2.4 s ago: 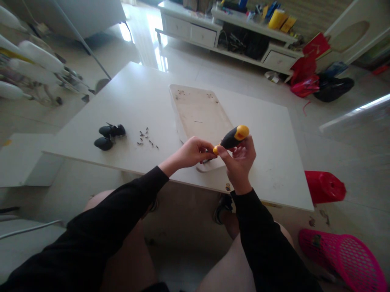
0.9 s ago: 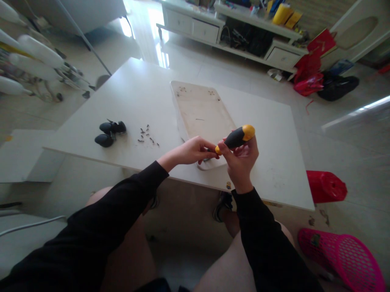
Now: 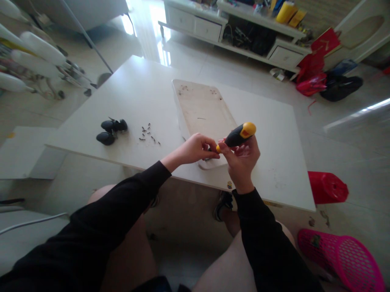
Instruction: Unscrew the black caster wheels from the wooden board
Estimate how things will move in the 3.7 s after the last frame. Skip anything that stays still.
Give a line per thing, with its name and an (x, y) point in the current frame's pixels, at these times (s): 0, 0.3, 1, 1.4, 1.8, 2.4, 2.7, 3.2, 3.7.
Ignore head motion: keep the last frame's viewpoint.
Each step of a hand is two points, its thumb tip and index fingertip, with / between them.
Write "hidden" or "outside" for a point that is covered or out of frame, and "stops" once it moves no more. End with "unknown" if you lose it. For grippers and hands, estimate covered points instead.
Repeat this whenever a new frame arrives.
black and yellow screwdriver: (234, 139) (235, 140) (233, 137) (230, 136) (226, 133) (226, 133) (222, 133) (230, 136) (257, 133)
left hand: (221, 158)/(217, 157) (221, 157)/(216, 157) (221, 157)/(214, 156) (219, 156)/(214, 157) (219, 158)/(217, 156) (217, 158)/(214, 158) (218, 159)/(211, 154) (219, 159)/(213, 156) (207, 160)/(209, 158)
right hand: (216, 144)/(231, 140) (214, 145)/(231, 137) (214, 144)/(232, 138) (214, 145)/(232, 133) (215, 145)/(233, 133) (216, 145)/(233, 134) (212, 146)/(230, 134) (215, 145)/(231, 136) (242, 135)/(260, 134)

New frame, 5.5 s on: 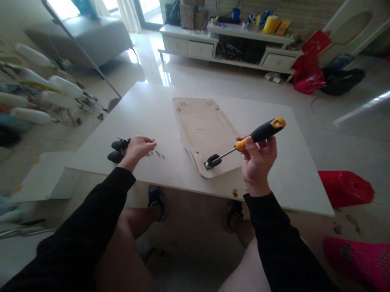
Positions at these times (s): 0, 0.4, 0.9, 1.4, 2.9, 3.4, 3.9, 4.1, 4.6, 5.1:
black and yellow screwdriver: (257, 135) (230, 142) (225, 141) (226, 144) (222, 142) (221, 142) (223, 142) (219, 140) (222, 141) (217, 138)
right hand: (244, 138)/(256, 136) (216, 148)/(232, 142) (212, 147)/(227, 141) (212, 150)/(229, 144) (209, 152)/(222, 139) (208, 151)/(223, 142) (206, 151)/(220, 143) (207, 151)/(221, 142) (206, 151)/(220, 143) (206, 150)/(218, 140)

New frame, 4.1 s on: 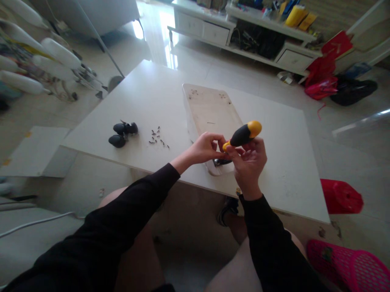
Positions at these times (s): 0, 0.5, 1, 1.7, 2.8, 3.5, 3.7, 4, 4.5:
black and yellow screwdriver: (239, 137) (243, 139) (238, 135) (237, 135) (238, 134) (270, 134) (269, 134) (269, 133) (280, 136)
small metal screw: hidden hidden hidden hidden hidden (216, 159) (216, 159) (216, 159) (163, 135)
left hand: (232, 158)/(224, 153) (231, 157)/(226, 155) (228, 158)/(226, 154) (226, 156)/(221, 154) (226, 156)/(221, 152) (214, 159)/(216, 159) (214, 161)/(216, 160) (214, 160)/(216, 161) (165, 137)/(163, 137)
right hand: (224, 148)/(241, 140) (223, 147)/(239, 141) (223, 147)/(238, 137) (219, 147)/(236, 136) (221, 145)/(235, 138) (248, 137)/(269, 131) (247, 138)/(268, 131) (246, 137)/(267, 133) (258, 138)/(280, 133)

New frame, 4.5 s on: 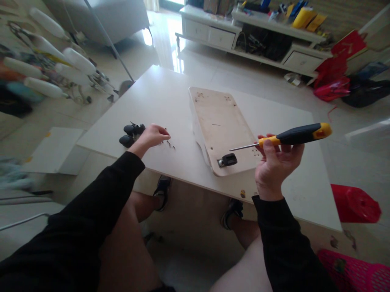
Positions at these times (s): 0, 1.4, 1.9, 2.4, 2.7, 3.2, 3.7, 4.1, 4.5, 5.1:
black and yellow screwdriver: (286, 138) (273, 167) (259, 155) (219, 145) (219, 136) (215, 136) (214, 137) (211, 137) (206, 134) (201, 129)
pale wooden board: (222, 127) (227, 131) (219, 126) (210, 119) (207, 118) stops
black caster wheel: (228, 161) (228, 161) (212, 155) (188, 143) (188, 142) (188, 139) (188, 139) (187, 139) (186, 138) hidden
left hand: (171, 138)/(169, 138) (221, 170)/(211, 164) (204, 164)/(195, 156) (175, 128)/(176, 122) (177, 135)/(181, 134) (182, 140)/(186, 134) (181, 138)/(185, 134) (181, 137)/(184, 135) (178, 137)/(183, 136) (191, 143)/(196, 144)
right hand: (263, 140)/(285, 135) (258, 164)/(267, 161) (244, 158)/(255, 153) (205, 149)/(219, 139) (204, 140)/(217, 133) (201, 139)/(215, 131) (200, 142)/(214, 132) (197, 142)/(211, 132) (193, 142)/(207, 133) (191, 140)/(197, 130)

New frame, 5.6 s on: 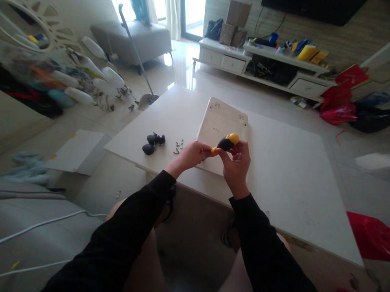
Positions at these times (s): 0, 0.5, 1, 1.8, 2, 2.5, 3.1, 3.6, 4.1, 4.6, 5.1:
black and yellow screwdriver: (224, 144) (219, 140) (222, 146) (224, 146) (222, 143) (222, 141) (222, 140) (222, 141) (229, 152) (236, 153) (233, 153)
left hand: (215, 154)/(214, 158) (213, 157)/(206, 156) (213, 157)/(208, 157) (213, 157)/(209, 157) (214, 158)/(211, 157) (213, 156)/(212, 157) (212, 154)/(211, 157) (213, 155)/(209, 156) (214, 157)/(209, 156) (200, 162)/(201, 162) (203, 161)/(204, 161)
right hand: (217, 149)/(228, 141) (216, 148)/(228, 139) (211, 151)/(225, 142) (210, 150)/(222, 144) (209, 150)/(222, 144) (211, 150)/(223, 141) (209, 150)/(224, 140) (209, 151)/(225, 141) (211, 151)/(227, 140) (218, 149)/(234, 142) (217, 151)/(230, 143)

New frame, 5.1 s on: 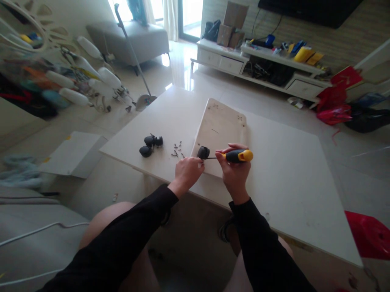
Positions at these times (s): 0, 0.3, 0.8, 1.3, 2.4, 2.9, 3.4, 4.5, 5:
black and yellow screwdriver: (232, 156) (233, 155) (234, 156) (232, 155) (238, 153) (235, 152) (234, 146) (235, 144) (230, 142)
small metal screw: (202, 161) (202, 163) (185, 147) (177, 149) hidden hidden hidden hidden hidden
left hand: (202, 163)/(203, 163) (203, 162)/(203, 163) (186, 147)/(184, 147) (178, 149)/(176, 149) (202, 151)/(204, 143) (201, 149)/(199, 148) (199, 148)/(197, 148) (204, 148)/(202, 148) (203, 148)/(202, 147)
right hand: (216, 153)/(229, 146) (217, 153)/(230, 146) (218, 153)/(230, 147) (217, 152)/(225, 149) (223, 148)/(234, 145) (224, 147)/(233, 144) (220, 145)/(231, 142) (222, 144)/(232, 141) (217, 146)/(230, 136)

